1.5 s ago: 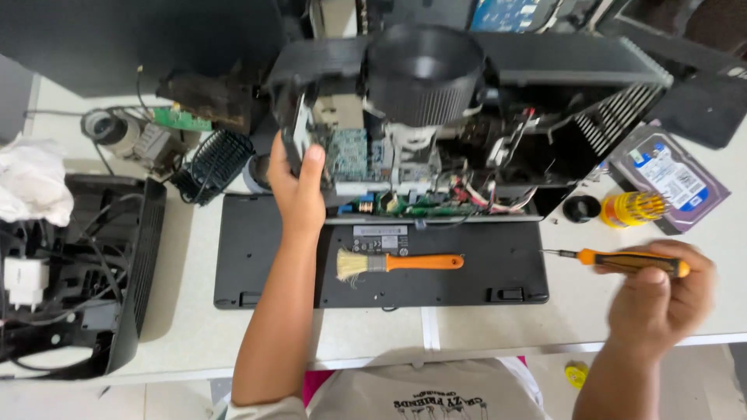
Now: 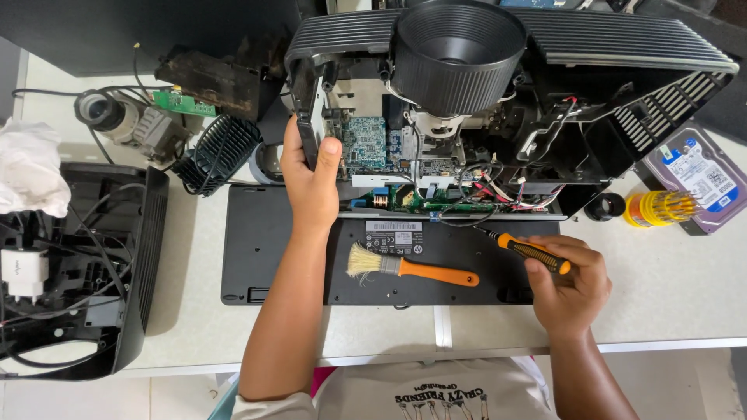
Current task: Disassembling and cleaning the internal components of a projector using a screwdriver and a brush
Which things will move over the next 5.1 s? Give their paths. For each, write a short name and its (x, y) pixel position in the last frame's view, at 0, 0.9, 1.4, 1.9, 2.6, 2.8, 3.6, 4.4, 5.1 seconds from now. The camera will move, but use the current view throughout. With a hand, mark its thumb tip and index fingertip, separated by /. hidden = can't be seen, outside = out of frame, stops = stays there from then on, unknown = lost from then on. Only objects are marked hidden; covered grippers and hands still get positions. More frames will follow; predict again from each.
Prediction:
open black projector: (479, 123) (508, 136) (486, 139) (508, 134) (512, 123) (508, 123) (505, 121) (505, 126) (508, 128)
orange and black screwdriver: (525, 250) (600, 219) (537, 158) (533, 140) (529, 144) (528, 143) (522, 147) (522, 149) (530, 200)
left hand: (333, 141)/(309, 106) (345, 183)/(337, 142) (340, 184)/(320, 126) (446, 212)/(417, 159) (431, 194)/(437, 170) (447, 204)/(434, 181) (431, 181)/(434, 181) (430, 175)/(439, 185) (433, 177)/(440, 184)
right hand: (525, 255)/(550, 249) (705, 257)/(686, 182) (617, 173)/(604, 115) (612, 150)/(596, 98) (603, 162)/(589, 108) (603, 161)/(588, 106) (588, 163)/(582, 115) (586, 164)/(584, 117) (565, 251)/(595, 200)

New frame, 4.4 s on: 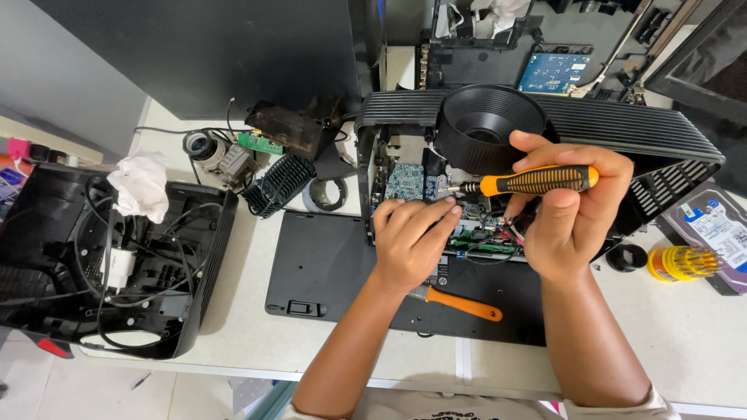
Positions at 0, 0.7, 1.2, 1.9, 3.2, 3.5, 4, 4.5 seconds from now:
orange and black screwdriver: (523, 183) (532, 226) (502, 237) (493, 226) (517, 243) (508, 246) (541, 252) (530, 250)
left hand: (453, 205)/(460, 213) (455, 207)/(461, 213) (457, 214)/(462, 210) (457, 217)/(462, 212) (474, 242)/(466, 223) (461, 237)/(462, 228) (454, 221)/(468, 224) (457, 217)/(467, 226)
right hand: (567, 194)/(570, 161) (557, 264)/(582, 226) (502, 273)/(527, 261) (493, 245)/(499, 260) (544, 261)/(561, 253) (532, 262)/(547, 256) (583, 270)/(598, 252) (564, 268)/(580, 252)

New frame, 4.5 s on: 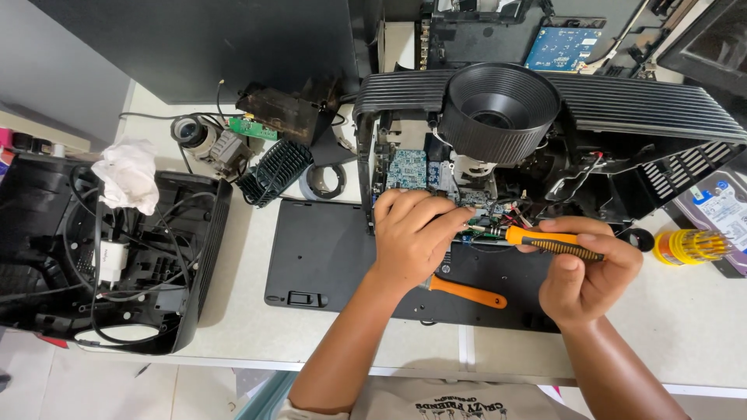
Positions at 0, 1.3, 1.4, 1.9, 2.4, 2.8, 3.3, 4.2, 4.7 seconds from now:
open black projector: (525, 152) (526, 150) (527, 152) (523, 183) (521, 180) (521, 179) (520, 179) (527, 172) (533, 159)
orange and black screwdriver: (537, 240) (504, 272) (493, 277) (484, 265) (471, 255) (467, 248) (471, 254) (558, 292) (574, 289)
left hand: (460, 207)/(471, 215) (448, 208)/(466, 209) (447, 213)/(467, 216) (448, 233)/(459, 240) (446, 229)/(460, 233) (436, 231)/(458, 225) (433, 231)/(457, 225) (448, 232)/(454, 223) (484, 286)/(484, 261)
right hand: (572, 259)/(589, 242) (496, 291)/(528, 278) (490, 299)/(513, 293) (482, 282)/(494, 276) (480, 273)/(481, 264) (473, 264)/(474, 252) (480, 266)/(484, 253) (597, 315)/(617, 293) (625, 321)/(643, 294)

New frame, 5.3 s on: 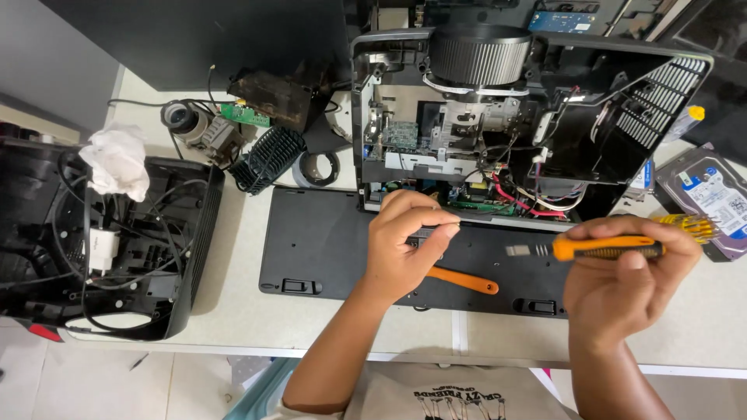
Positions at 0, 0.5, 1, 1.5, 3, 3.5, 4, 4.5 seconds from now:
orange and black screwdriver: (587, 249) (611, 242) (576, 147) (488, 140) (472, 122) (470, 126) (468, 125) (449, 130)
left hand: (452, 223)/(456, 222) (440, 211)/(445, 209) (450, 123)/(455, 126) (446, 128)/(451, 131) (431, 119)/(434, 123) (428, 110)/(433, 114) (430, 109)/(436, 113) (482, 144)/(490, 155)
right hand: (638, 254)/(650, 232) (588, 234)/(589, 235) (526, 125)/(530, 109) (448, 160)/(452, 99) (457, 130)/(447, 94) (456, 135)/(459, 115) (456, 135)/(459, 114) (445, 141)/(444, 120)

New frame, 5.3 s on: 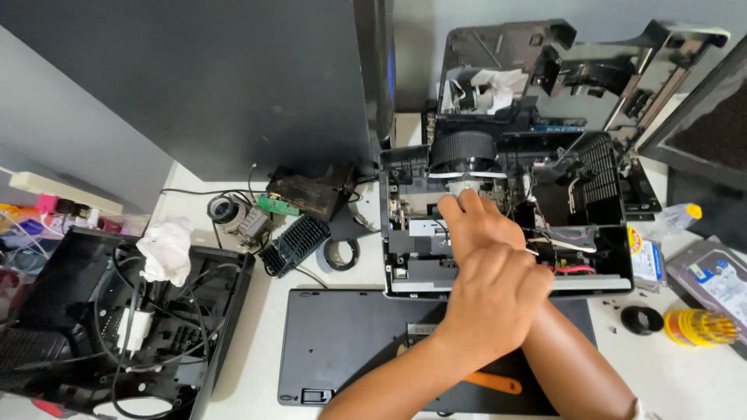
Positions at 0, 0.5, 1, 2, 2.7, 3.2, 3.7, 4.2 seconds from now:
orange and black screwdriver: hidden hidden hidden hidden (508, 215) (554, 247) (616, 290) (627, 189)
left hand: (538, 275)/(541, 278) (563, 308)/(565, 322) (534, 288)/(548, 299) (536, 273)/(546, 286) (461, 227)/(464, 233) (459, 231)/(464, 235) (416, 203)/(421, 206) (385, 197)/(385, 197)
right hand: (478, 217)/(457, 213) (472, 225)/(456, 220) (469, 222)/(457, 219) (460, 211)/(457, 220) (469, 209)/(474, 192) (593, 381)/(607, 398) (566, 260)/(572, 258) (604, 181)/(620, 174)

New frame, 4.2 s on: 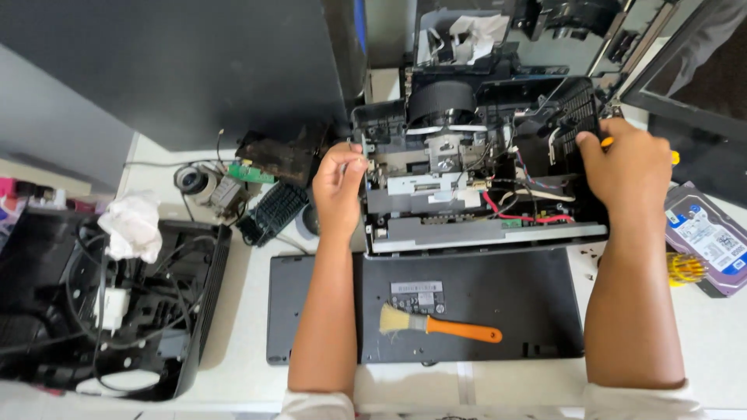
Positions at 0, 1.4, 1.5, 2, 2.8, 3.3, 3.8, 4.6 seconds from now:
open black projector: (484, 173) (498, 290) (493, 302) (476, 299) stops
orange and black screwdriver: (607, 142) (674, 277) (651, 278) (605, 242) hidden hidden hidden (443, 228)
left hand: (359, 162)/(359, 163) (318, 288)/(321, 283) (324, 284)/(326, 284) (381, 261)/(381, 267) (406, 245)/(408, 236) (377, 247)/(379, 244) (412, 294)/(417, 254) (400, 262)/(408, 267)
right hand: (584, 135)/(600, 127) (640, 254)/(654, 279) (620, 261)/(632, 260) (555, 230)/(565, 209) (408, 235)/(407, 249) (414, 217)/(411, 228) (412, 212)/(415, 221) (420, 212)/(424, 219)

